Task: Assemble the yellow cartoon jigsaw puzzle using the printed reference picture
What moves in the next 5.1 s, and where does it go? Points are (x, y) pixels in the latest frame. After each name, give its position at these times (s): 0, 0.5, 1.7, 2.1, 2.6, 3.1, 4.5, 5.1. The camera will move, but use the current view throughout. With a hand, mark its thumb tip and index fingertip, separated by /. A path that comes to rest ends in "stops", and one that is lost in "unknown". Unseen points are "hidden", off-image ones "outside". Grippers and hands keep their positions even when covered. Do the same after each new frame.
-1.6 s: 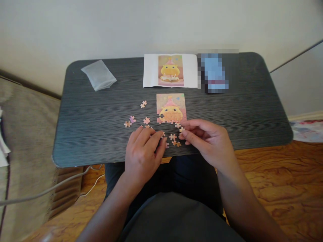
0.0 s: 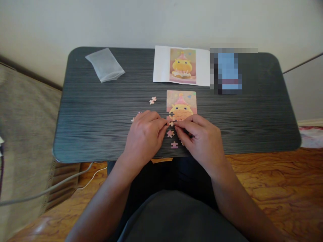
left hand: (167, 123)/(166, 127) (166, 124)/(167, 128) (167, 124)/(170, 123) (168, 125)/(171, 121) (166, 127)/(169, 123) (162, 129)/(168, 121) (165, 123)/(170, 124) (169, 123)/(171, 122)
right hand: (179, 128)/(174, 126) (177, 128)/(173, 127) (174, 130)/(171, 127) (174, 130)/(171, 128) (174, 130)/(170, 127) (173, 129)/(169, 126) (190, 119)/(187, 113) (189, 119)/(187, 114)

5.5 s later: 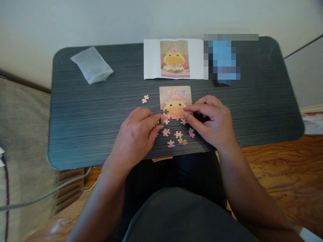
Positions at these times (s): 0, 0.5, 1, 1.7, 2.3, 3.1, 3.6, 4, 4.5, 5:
cream and pink puzzle piece: (178, 134) (178, 134) (178, 134) (178, 135) (179, 135) (180, 128) (176, 128) (175, 127) (170, 132) (167, 129)
left hand: (161, 124)/(163, 122) (154, 128)/(156, 127) (145, 127)/(149, 123) (144, 128)/(149, 126) (144, 130)/(149, 128) (145, 131)/(151, 130) (166, 140)/(168, 134) (168, 146)/(171, 139) (165, 137)/(167, 136) (164, 131)/(166, 131)
right hand: (187, 114)/(184, 110) (193, 109)/(191, 109) (199, 121)/(197, 122) (180, 138)/(181, 133) (180, 138)/(182, 135) (179, 130)/(181, 125) (175, 131)/(176, 123) (176, 130)/(175, 123) (168, 135)/(170, 131) (168, 131)/(172, 129)

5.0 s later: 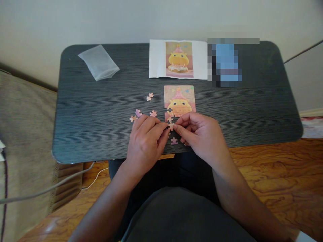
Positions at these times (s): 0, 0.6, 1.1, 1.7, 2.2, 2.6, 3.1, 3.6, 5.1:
cream and pink puzzle piece: (171, 126) (170, 123) (170, 122) (170, 122) (167, 125) (165, 130) hidden hidden hidden
pink edge puzzle piece: (174, 141) (174, 141) (174, 141) (174, 141) (174, 141) (174, 141) (174, 141) (174, 143) (169, 123)
left hand: (168, 128)/(170, 128) (167, 126)/(167, 126) (167, 126)/(167, 127) (166, 126)/(167, 128) (162, 126)/(164, 128) (162, 133)/(163, 134) (167, 131)/(169, 133) (166, 133)/(167, 134) (165, 126)/(165, 130)
right hand: (172, 128)/(175, 127) (174, 125)/(174, 125) (173, 125)/(174, 124) (175, 127)/(175, 125) (190, 132)/(189, 130) (190, 146)/(187, 141) (182, 146)/(182, 142) (177, 146)/(179, 143) (171, 127)/(172, 125)

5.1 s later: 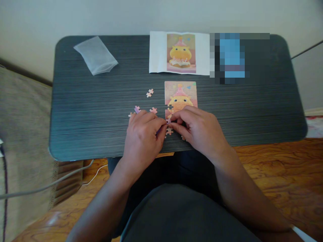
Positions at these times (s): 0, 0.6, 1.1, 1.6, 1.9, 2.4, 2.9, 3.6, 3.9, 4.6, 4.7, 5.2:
pink edge puzzle piece: (169, 121) (178, 122) (179, 126) stops
left hand: (165, 124)/(166, 128) (162, 125)/(164, 129) (154, 123)/(157, 122) (140, 115)/(144, 113) (143, 111)/(146, 110) (153, 111)/(153, 114) (153, 110)/(153, 113) (133, 101)/(140, 97) (141, 92)/(151, 89) (149, 99)/(152, 95) (146, 103)/(150, 98) (147, 121)/(152, 121)
right hand: (171, 125)/(173, 123) (180, 127)/(181, 124) (184, 129)/(184, 128) (208, 122)/(209, 123) (209, 120)/(210, 120) (208, 120)/(209, 121) (208, 121)/(209, 122) (208, 120)/(209, 122) (208, 120)/(209, 121) stops

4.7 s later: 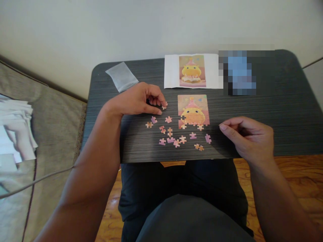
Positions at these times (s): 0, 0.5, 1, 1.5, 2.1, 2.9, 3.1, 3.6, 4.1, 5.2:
reddish pink and orange puzzle piece: (163, 129) (163, 129) (164, 130) (181, 118) (183, 116) (181, 115) (171, 114) (163, 129) hidden hidden
left hand: (163, 114)/(166, 110) (163, 130)/(168, 130) (165, 129)/(164, 130) (180, 119)/(180, 119) (182, 117)/(182, 120) (178, 115)/(178, 115) (170, 114)/(170, 112) (163, 127)/(165, 128) (178, 148)/(177, 143) (180, 139)/(180, 142)

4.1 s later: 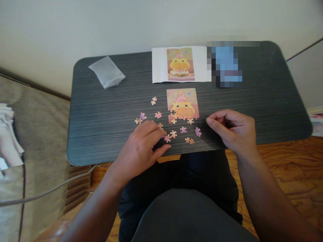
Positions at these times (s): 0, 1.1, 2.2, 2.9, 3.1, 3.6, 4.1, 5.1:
cream and pink puzzle piece: (167, 138) (169, 132) (171, 110) (171, 110) (170, 107) (170, 107) (171, 110) (139, 135)
left hand: (168, 142)/(167, 138) (168, 133)/(169, 137) (169, 107)/(174, 109) (170, 107)/(174, 109) (169, 105)/(175, 105) (172, 109)/(172, 106) (170, 108)/(173, 109) (139, 134)/(138, 134)

